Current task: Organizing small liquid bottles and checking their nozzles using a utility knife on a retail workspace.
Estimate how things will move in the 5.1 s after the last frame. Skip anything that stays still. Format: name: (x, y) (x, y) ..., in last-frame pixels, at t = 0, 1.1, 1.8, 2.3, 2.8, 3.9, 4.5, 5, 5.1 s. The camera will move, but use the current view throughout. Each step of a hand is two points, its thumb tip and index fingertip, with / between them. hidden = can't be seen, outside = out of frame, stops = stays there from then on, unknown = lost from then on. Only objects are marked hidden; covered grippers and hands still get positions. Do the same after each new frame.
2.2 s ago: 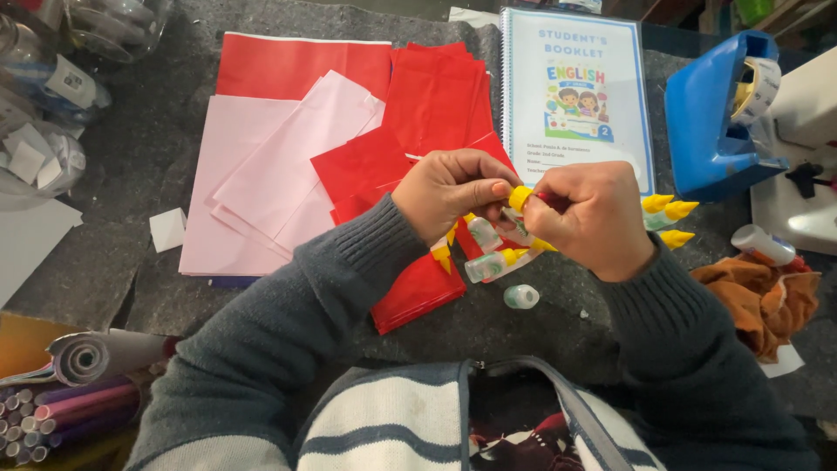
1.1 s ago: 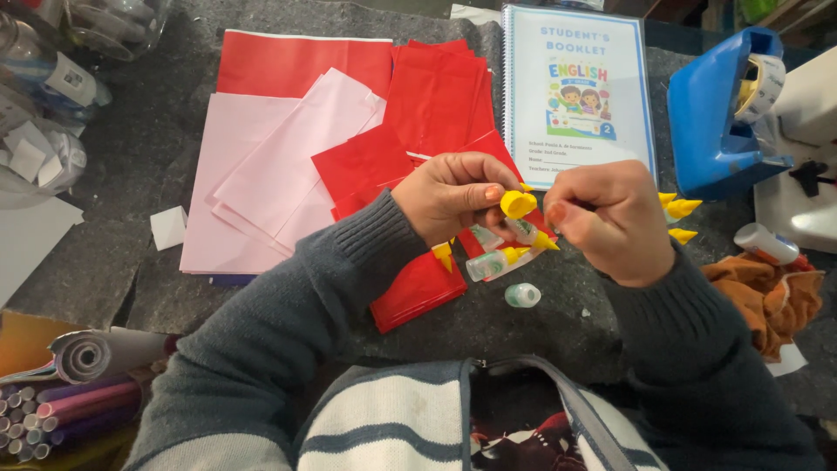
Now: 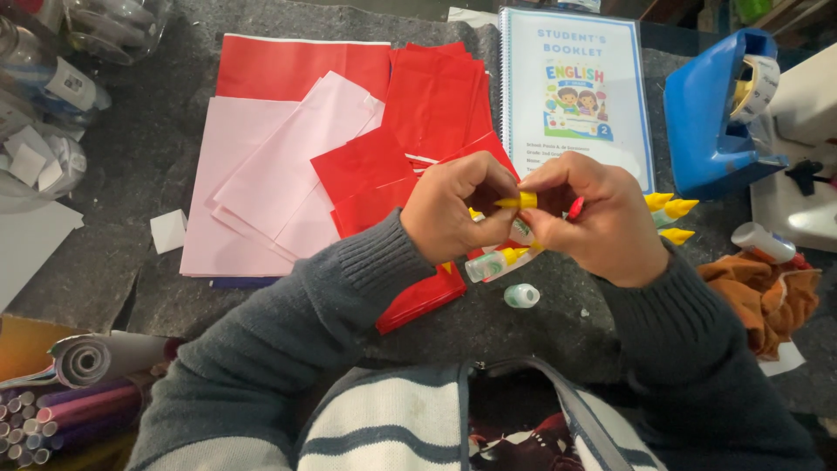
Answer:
yellow nozzle cap: (522, 200) (523, 201) (531, 222) (529, 228) (525, 217) (529, 226) (503, 206) (518, 216) (520, 218)
red utility knife: (575, 209) (567, 256) stops
left hand: (510, 216)/(506, 196) (516, 218)/(524, 186) (543, 246)/(515, 222) (529, 209)/(534, 247) (537, 241)/(518, 210) (541, 239)/(525, 238) (495, 176)/(491, 219) (525, 223)/(512, 216) (528, 233)/(513, 219)
right hand: (533, 215)/(530, 191) (549, 225)/(562, 216) (547, 210)/(537, 240) (551, 215)/(547, 237) (547, 199)/(526, 232) (551, 220)/(536, 250) (568, 192)/(558, 193) (546, 226)/(547, 222) (549, 234)/(549, 232)

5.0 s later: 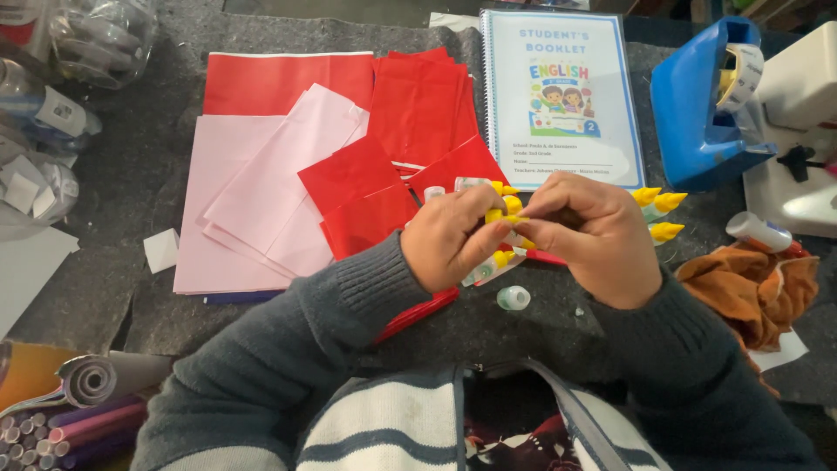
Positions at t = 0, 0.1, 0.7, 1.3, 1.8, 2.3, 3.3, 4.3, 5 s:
yellow nozzle cap: (498, 218) (500, 221) (499, 229) (501, 221) (506, 226) (507, 222) (512, 221) (515, 224) (509, 219)
left hand: (504, 226)/(493, 219) (508, 235)/(494, 222) (509, 246)/(497, 219) (510, 236)/(492, 225) (516, 246)/(497, 223) (518, 239)/(494, 219) stops
right hand: (526, 227)/(527, 223) (530, 234)/(530, 232) (543, 245)/(552, 241) (529, 230)/(519, 207) (530, 223)/(527, 214) (531, 215)/(533, 208) (537, 222)/(531, 207) (543, 222)/(528, 214) (538, 233)/(531, 218)

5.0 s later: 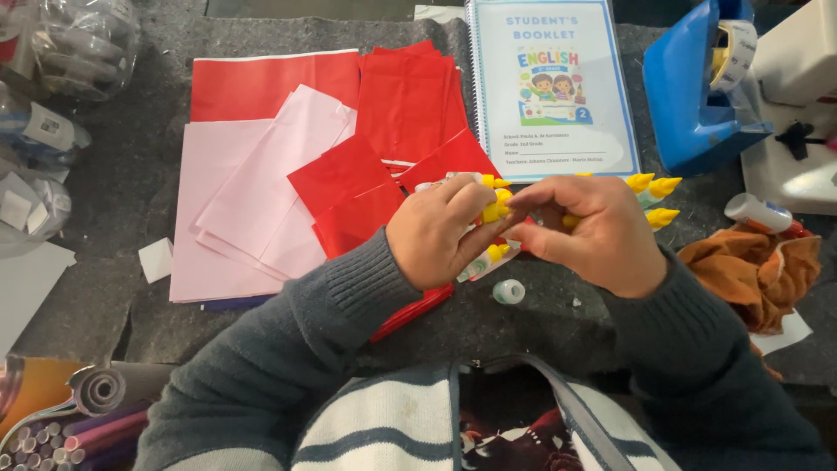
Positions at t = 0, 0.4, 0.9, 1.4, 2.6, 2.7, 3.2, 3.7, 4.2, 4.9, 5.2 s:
yellow nozzle cap: (496, 212) (499, 226) (497, 217) (494, 218) (505, 230) (513, 240) (509, 235) (557, 213) (541, 226) (519, 229) (526, 216)
small clear plastic bottle: (507, 292) (507, 292) (507, 292) (507, 292) (507, 292) (507, 292) (507, 292) (507, 286) (503, 235) (497, 230) (496, 222)
left hand: (501, 230)/(488, 204) (506, 245)/(496, 212) (505, 235)/(491, 210) (488, 196)/(485, 235) (505, 235)/(507, 240) (512, 257)/(517, 238) (504, 257)/(505, 218) (500, 300)/(515, 269) (499, 256)/(517, 215) (498, 249)/(509, 213) (488, 239)/(502, 203)
right hand: (526, 224)/(519, 210) (525, 229)/(521, 218) (521, 214)/(522, 207) (518, 216)/(524, 207) (596, 234)/(627, 237) (605, 227)/(631, 226) (506, 257)/(507, 229) (559, 236)/(549, 202) (543, 246)/(533, 212) (519, 233)/(539, 227) (528, 238)/(527, 197)

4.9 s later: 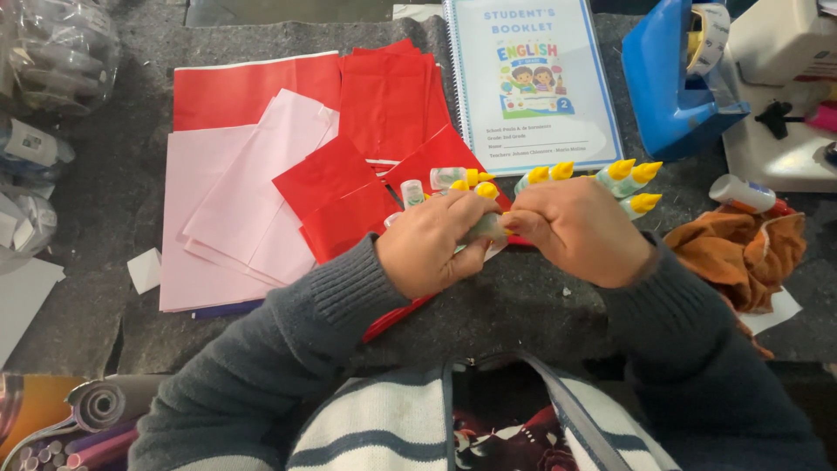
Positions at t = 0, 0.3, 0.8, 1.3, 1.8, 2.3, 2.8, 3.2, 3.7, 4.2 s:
yellow nozzle cap: (506, 226) (512, 213) (508, 215) (508, 212) (505, 206) (503, 200) (495, 185) (497, 189) (509, 201) (509, 198)
small clear plastic bottle: (485, 228) (483, 220) (484, 220) (482, 217) (484, 214) (479, 211) (471, 197) (471, 200) (481, 215) (480, 213)
tiny yellow tip cover: hidden hidden hidden hidden hidden hidden hidden (542, 211) (550, 185) (544, 170)
left hand: (486, 247)/(495, 210) (477, 237)/(488, 200) (477, 240)/(490, 197) (477, 238)/(486, 197) (481, 233)/(480, 195) (491, 235)/(483, 197) (483, 215)/(473, 181) (484, 216)/(470, 183) (491, 227)/(485, 191) (490, 226)/(486, 195)
right hand: (507, 230)/(527, 223) (515, 235)/(513, 194) (510, 228)/(513, 205) (504, 230)/(512, 204) (503, 200)/(511, 220) (495, 212)/(502, 190) (521, 175)/(508, 177) (551, 210)/(521, 194) (562, 170)/(555, 153) (556, 175)/(548, 157)

